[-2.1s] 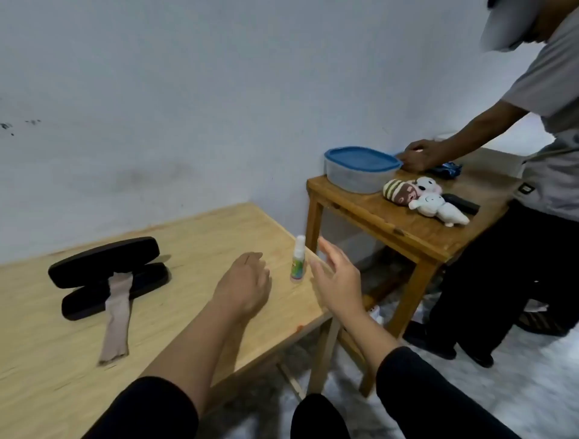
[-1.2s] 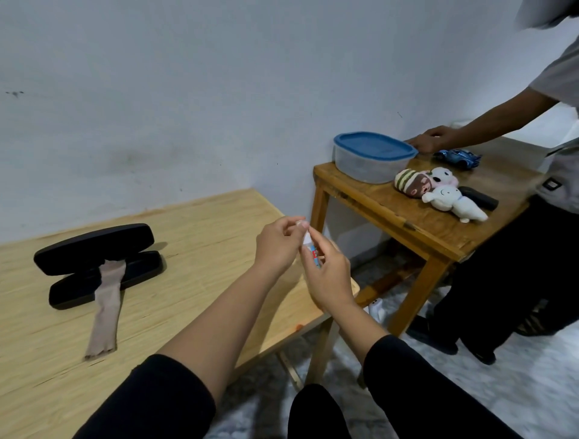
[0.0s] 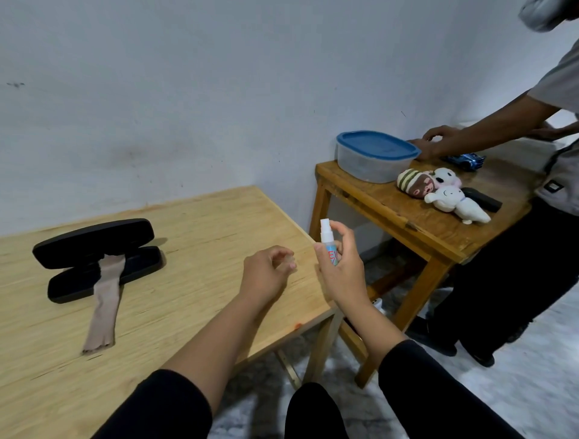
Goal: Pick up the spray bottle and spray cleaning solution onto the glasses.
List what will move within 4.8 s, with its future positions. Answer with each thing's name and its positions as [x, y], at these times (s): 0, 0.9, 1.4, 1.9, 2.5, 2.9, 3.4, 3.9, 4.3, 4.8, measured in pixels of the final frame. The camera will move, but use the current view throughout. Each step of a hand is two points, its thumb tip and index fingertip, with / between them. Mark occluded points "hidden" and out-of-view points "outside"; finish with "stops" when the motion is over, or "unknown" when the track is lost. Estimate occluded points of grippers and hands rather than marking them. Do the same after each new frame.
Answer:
small spray bottle with green label: [329, 245] [323, 250] [307, 234] [221, 201] outside outside outside outside outside outside
left hand: [295, 263]/[295, 255] [295, 261]/[292, 248] [251, 243]/[241, 230] [148, 198]/[135, 191] outside outside outside outside outside outside
right hand: [316, 241]/[326, 221] [318, 232]/[318, 212] [302, 224]/[299, 206] [216, 193]/[210, 170] outside outside outside outside outside outside

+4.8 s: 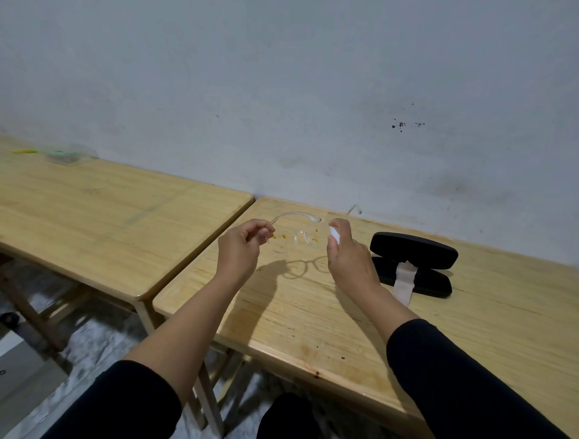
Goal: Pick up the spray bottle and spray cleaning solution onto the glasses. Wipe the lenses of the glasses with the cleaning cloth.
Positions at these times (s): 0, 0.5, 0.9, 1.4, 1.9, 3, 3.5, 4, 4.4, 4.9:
small spray bottle with green label: [335, 240] [306, 240] [340, 254] [305, 258] [356, 244] outside outside outside stops
clear-framed glasses: [301, 237] [310, 226] [294, 218] [308, 217] [309, 212] [529, 270] [525, 277] [524, 263] [462, 234] [334, 225]
left hand: [261, 230]/[275, 230] [268, 226]/[281, 227] [251, 217]/[262, 216] [265, 214]/[276, 213] [269, 208]/[281, 206] [481, 251]/[501, 257] [482, 259]/[502, 265] [475, 244]/[497, 250] [417, 219]/[433, 223] [298, 219]/[310, 222]
right hand: [330, 236]/[330, 224] [302, 239]/[299, 225] [343, 234]/[339, 225] [302, 237]/[298, 232] [356, 240]/[356, 215] outside outside outside outside [415, 276]/[411, 260]

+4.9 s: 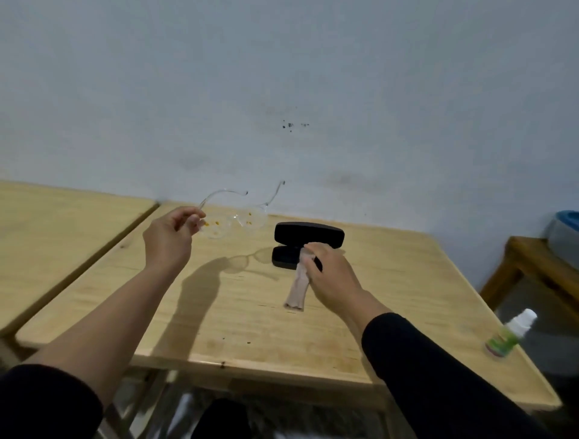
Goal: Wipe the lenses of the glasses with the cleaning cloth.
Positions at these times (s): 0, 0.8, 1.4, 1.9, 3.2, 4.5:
clear-framed glasses: [233, 220] [229, 233] [233, 237] [274, 247] [291, 247] [292, 241]
beige cleaning cloth: [299, 282] [299, 282] [292, 284] [289, 243] stops
left hand: [194, 217]/[204, 218] [192, 228]/[200, 226] [197, 234]/[208, 231] [237, 241]/[247, 240] [251, 239]/[264, 239] [255, 240]/[262, 233]
right hand: [308, 256]/[306, 243] [295, 259]/[292, 248] [295, 278]/[296, 280] [298, 238]/[297, 242] [302, 245]/[298, 239] [302, 242]/[296, 229]

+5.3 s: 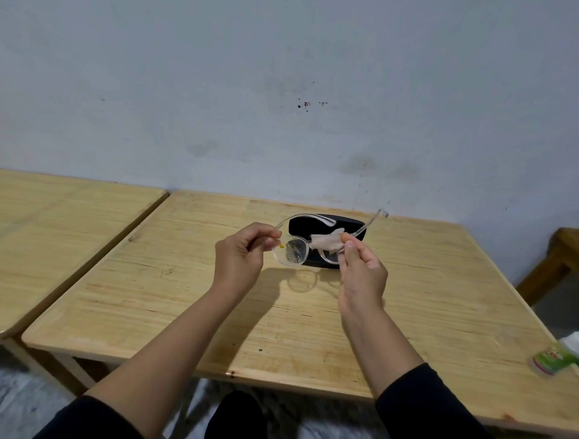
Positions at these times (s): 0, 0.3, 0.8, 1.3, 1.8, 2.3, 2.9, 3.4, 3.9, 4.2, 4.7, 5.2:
clear-framed glasses: [311, 248] [312, 244] [301, 249] [291, 242] [291, 242] [312, 256] [312, 254] [325, 261] [323, 260] [317, 255] [312, 243] [318, 245]
beige cleaning cloth: [328, 242] [324, 237] [312, 271] [310, 269] [303, 269] [288, 267] [281, 265] [294, 263] [292, 269] [286, 269] [293, 257] [291, 259]
left hand: [267, 239]/[280, 234] [269, 235]/[281, 232] [259, 236]/[268, 232] [250, 235]/[257, 229] [249, 237]/[255, 231] [268, 252]/[275, 248] [266, 252]/[275, 246] [280, 256]/[292, 250] [281, 254]/[290, 249] [275, 253]/[284, 247] [272, 251]/[280, 247] [281, 256]/[290, 251]
right hand: [345, 245]/[341, 235] [340, 236]/[338, 226] [322, 258]/[313, 258] [320, 264]/[317, 257] [313, 262]/[309, 258] [295, 259]/[295, 253] [279, 266]/[281, 260] [300, 252]/[298, 245] [289, 258]/[290, 249] [282, 259]/[280, 253] [302, 255]/[300, 249] [291, 255]/[287, 251]

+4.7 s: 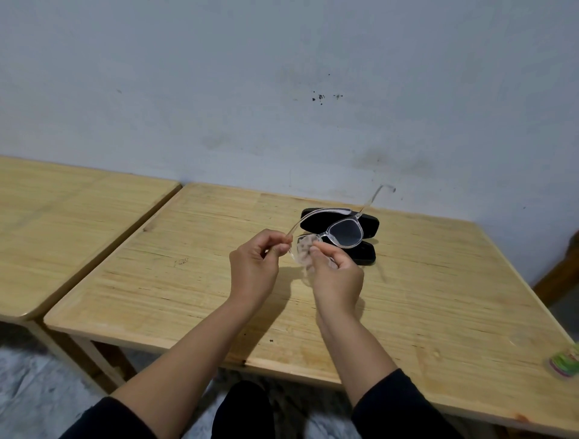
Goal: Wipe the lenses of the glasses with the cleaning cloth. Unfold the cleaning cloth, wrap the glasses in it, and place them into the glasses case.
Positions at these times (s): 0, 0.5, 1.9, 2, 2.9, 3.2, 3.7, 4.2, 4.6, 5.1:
clear-framed glasses: [325, 237] [331, 239] [319, 235] [325, 234] [248, 224] [193, 248] [184, 248] [180, 252] stops
beige cleaning cloth: [306, 251] [304, 252] [299, 254] [305, 245] [280, 271] [283, 281] [278, 285] [285, 275] [328, 277] [327, 256]
left hand: [284, 244]/[293, 240] [293, 249]/[303, 244] [277, 239]/[283, 237] [286, 245]/[292, 244] [189, 232]/[195, 225] [133, 258]/[140, 247] [135, 271]/[145, 257] [159, 259]/[165, 238] [320, 273]/[326, 256] [324, 241]/[324, 244]
right hand: [314, 248]/[313, 242] [303, 248]/[300, 244] [306, 248]/[303, 242] [315, 245]/[314, 237] [286, 272]/[286, 265] [290, 283]/[289, 276] [285, 285]/[284, 278] [292, 273]/[290, 265] [326, 267]/[323, 262] [331, 259]/[337, 248]

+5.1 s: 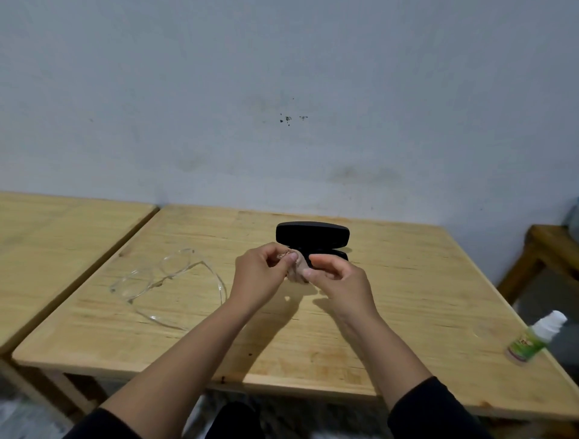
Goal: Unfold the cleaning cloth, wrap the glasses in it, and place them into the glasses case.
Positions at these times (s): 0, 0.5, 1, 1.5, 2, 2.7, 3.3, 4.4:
beige cleaning cloth: [298, 266] [315, 272] [336, 268] [341, 255] [339, 250] [324, 248] [322, 320] [322, 320]
left hand: [295, 253]/[296, 256] [306, 252]/[309, 252] [340, 245]/[333, 247] [312, 234]/[313, 226] [295, 220]/[302, 213] [285, 229]/[296, 223] [294, 343]/[296, 327] [134, 307]/[153, 290]
right hand: [302, 269]/[308, 258] [332, 244]/[325, 245] [352, 236]/[344, 246] [378, 225]/[371, 229] [385, 221]/[380, 222] [381, 238]/[378, 239] [372, 321]/[367, 316] [237, 268]/[220, 267]

